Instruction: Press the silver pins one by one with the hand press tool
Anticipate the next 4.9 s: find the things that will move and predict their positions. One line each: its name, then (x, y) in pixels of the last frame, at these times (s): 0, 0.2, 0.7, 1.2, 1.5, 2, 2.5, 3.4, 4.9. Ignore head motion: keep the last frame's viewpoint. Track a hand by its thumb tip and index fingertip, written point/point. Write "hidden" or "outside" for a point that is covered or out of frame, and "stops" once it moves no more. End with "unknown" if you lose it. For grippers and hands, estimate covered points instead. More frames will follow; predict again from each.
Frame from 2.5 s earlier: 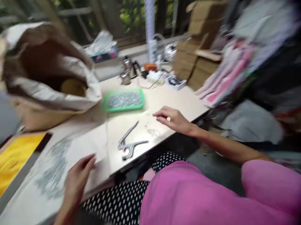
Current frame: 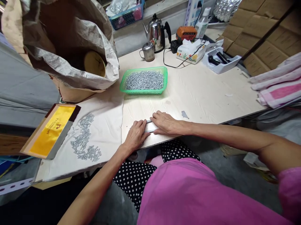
silver hand press pliers: (146, 126) (145, 127) (138, 130) (141, 127) (134, 135) (134, 135) (136, 134) (140, 130) (143, 129)
left hand: (149, 132)/(149, 122) (148, 128)/(148, 126) (159, 137)/(157, 128) (165, 144)/(160, 139) (108, 148)/(112, 145) (86, 142)/(89, 141) (86, 139)/(89, 139) (121, 138)/(120, 140) (141, 138)/(135, 144)
right hand: (154, 132)/(152, 123) (151, 126)/(153, 126) (150, 113)/(150, 113) (135, 140)/(136, 142) (125, 123)/(127, 125) (145, 110)/(142, 104) (150, 131)/(147, 130) (149, 131)/(149, 131) (148, 131)/(145, 117)

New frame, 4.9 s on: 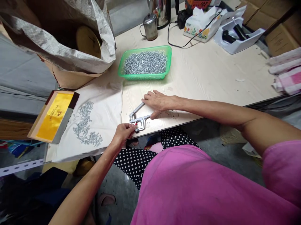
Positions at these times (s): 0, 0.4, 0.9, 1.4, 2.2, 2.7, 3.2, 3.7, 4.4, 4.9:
left hand: (140, 125)/(134, 131) (146, 121)/(142, 111) (147, 114)/(146, 113) (161, 125)/(158, 115) (129, 126)/(132, 124) (89, 123)/(91, 124) (100, 122)/(102, 122) (124, 124)/(125, 124) (136, 124)/(134, 127) (138, 125)/(133, 131)
right hand: (148, 118)/(144, 105) (150, 118)/(150, 110) (149, 111)/(151, 112) (147, 99)/(147, 100) (120, 97)/(120, 99) (139, 105)/(138, 105) (150, 119)/(149, 119) (173, 69)/(169, 69) (154, 116)/(152, 119) (153, 116)/(152, 119)

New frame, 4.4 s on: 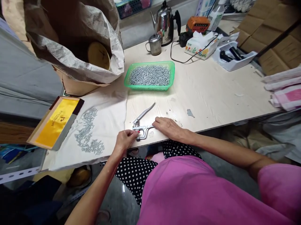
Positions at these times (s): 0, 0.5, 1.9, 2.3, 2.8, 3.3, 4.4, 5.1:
silver hand press pliers: (144, 126) (144, 126) (149, 122) (150, 122) (143, 126) stops
left hand: (140, 132)/(138, 136) (142, 134)/(136, 140) (153, 128)/(151, 117) (154, 124)/(153, 122) (162, 136)/(161, 124) (158, 152)/(159, 146) (134, 134)/(133, 136) (141, 134)/(137, 138)
right hand: (158, 126)/(156, 128) (157, 126)/(155, 128) (155, 128)/(149, 114) (155, 122)/(156, 123) (153, 113)/(153, 111) (136, 137)/(139, 137) (152, 127)/(153, 129) (153, 126)/(152, 130)

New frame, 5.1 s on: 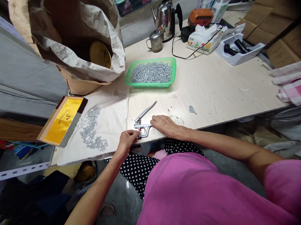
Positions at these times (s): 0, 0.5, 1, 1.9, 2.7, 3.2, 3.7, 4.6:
silver hand press pliers: (145, 124) (145, 124) (145, 123) (151, 121) (142, 125) (140, 128) (141, 129) (141, 126)
left hand: (142, 131)/(139, 135) (144, 132)/(138, 135) (145, 132)/(139, 136) (152, 124)/(152, 121) (166, 136)/(162, 124) (112, 145)/(114, 142) (105, 138)/(107, 139) (140, 135)/(136, 138)
right hand: (154, 123)/(154, 127) (154, 125)/(153, 126) (154, 125)/(149, 109) (156, 121)/(156, 121) (144, 115)/(142, 115) (130, 131)/(131, 132) (154, 102)/(152, 99) (152, 124)/(151, 127)

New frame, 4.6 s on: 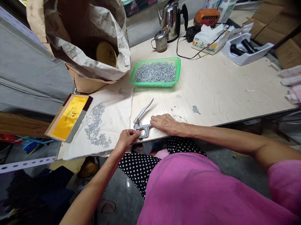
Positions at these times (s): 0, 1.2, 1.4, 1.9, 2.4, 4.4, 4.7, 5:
silver hand press pliers: (144, 124) (150, 121) (150, 119) (150, 117) (143, 121) (142, 126) (144, 123) (144, 122)
left hand: (144, 133)/(139, 136) (153, 127)/(151, 116) (153, 124)/(151, 113) (152, 118)/(151, 116) (165, 129)/(163, 120) (135, 130)/(137, 129) (137, 126)/(139, 128) (139, 128)/(139, 131)
right hand: (155, 123)/(154, 126) (157, 127)/(154, 117) (159, 123)/(156, 116) (156, 116)/(155, 114) (151, 105)/(150, 105) (153, 127)/(154, 128) (154, 121)/(154, 123) (154, 121)/(154, 123)

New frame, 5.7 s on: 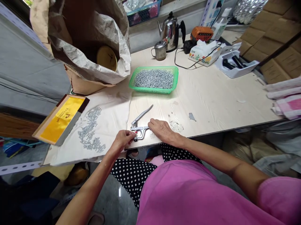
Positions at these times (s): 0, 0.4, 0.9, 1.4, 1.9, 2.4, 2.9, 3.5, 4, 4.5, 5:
silver hand press pliers: (141, 126) (140, 126) (141, 128) (142, 127) (141, 127) (147, 125) (141, 126) (141, 129) stops
left hand: (139, 134)/(135, 139) (140, 135)/(135, 140) (139, 136)/(135, 140) (140, 136)/(136, 140) (137, 132)/(134, 129) (148, 128)/(148, 125) (153, 133)/(153, 124) (165, 142)/(160, 132) (115, 143)/(117, 141) (100, 146)/(106, 145) (108, 132)/(106, 136)
right hand: (153, 126)/(150, 128) (153, 127)/(151, 128) (151, 128)/(151, 128) (152, 131)/(142, 113) (152, 129)/(151, 120) (152, 128)/(153, 124) (151, 120)/(150, 115) (137, 141)/(136, 142) (132, 84)/(131, 85) (146, 124)/(143, 121) (120, 131)/(118, 130)

